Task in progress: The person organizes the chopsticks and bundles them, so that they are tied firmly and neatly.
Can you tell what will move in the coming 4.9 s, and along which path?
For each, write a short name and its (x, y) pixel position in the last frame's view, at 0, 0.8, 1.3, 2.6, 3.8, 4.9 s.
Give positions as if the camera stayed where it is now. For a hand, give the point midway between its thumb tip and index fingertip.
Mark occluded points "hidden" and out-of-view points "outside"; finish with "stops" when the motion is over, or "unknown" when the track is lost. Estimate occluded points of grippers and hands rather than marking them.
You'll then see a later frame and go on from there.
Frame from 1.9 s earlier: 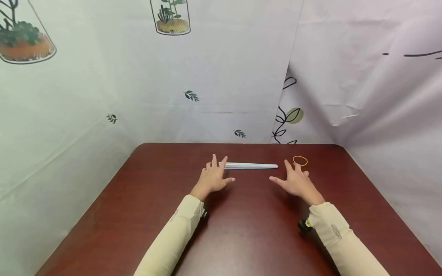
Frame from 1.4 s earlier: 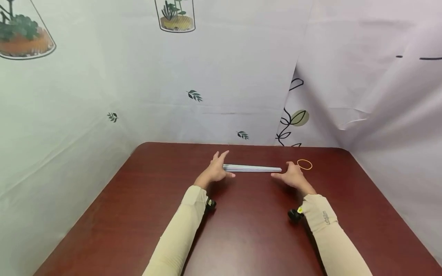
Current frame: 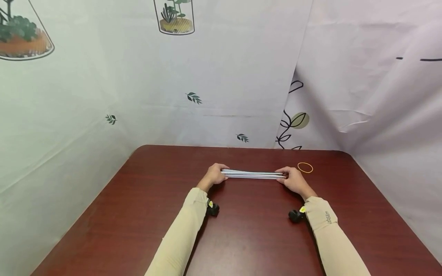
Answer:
bundle of pastel chopsticks: (253, 175) (254, 176) (254, 176) (254, 174) (259, 163) (259, 152)
left hand: (225, 175) (226, 177) (225, 179) (230, 180) (235, 162) (240, 148)
right hand: (275, 177) (274, 180) (274, 181) (273, 177) (275, 166) (266, 153)

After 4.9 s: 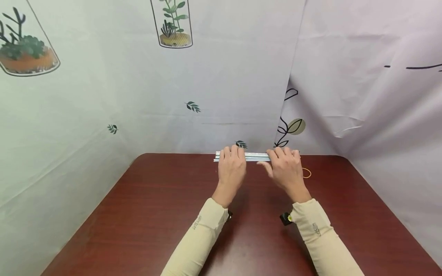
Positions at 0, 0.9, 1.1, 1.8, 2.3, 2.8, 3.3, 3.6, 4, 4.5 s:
right hand: (262, 159) (264, 153) (262, 153) (262, 155) (263, 155) (261, 156) (263, 154) (261, 153) (262, 153) (309, 156)

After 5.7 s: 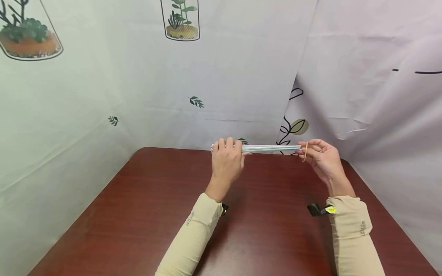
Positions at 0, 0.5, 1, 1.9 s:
bundle of pastel chopsticks: (257, 149) (260, 150) (266, 154) hidden
yellow rubber band: (305, 152) (303, 149) (291, 155) hidden
left hand: (238, 149) (244, 151) (250, 155) unknown
right hand: (304, 147) (298, 149) (285, 157) unknown

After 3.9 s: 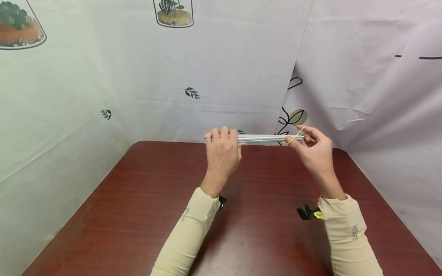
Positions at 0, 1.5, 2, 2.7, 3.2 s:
yellow rubber band: (295, 136) (288, 145) (287, 147) (283, 141) hidden
right hand: (290, 133) (282, 146) (282, 150) (272, 152) unknown

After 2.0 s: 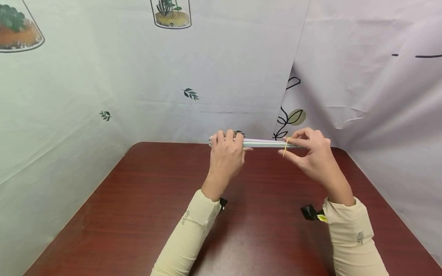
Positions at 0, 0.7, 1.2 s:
left hand: (243, 143) (234, 138) unknown
right hand: (280, 150) (270, 151) unknown

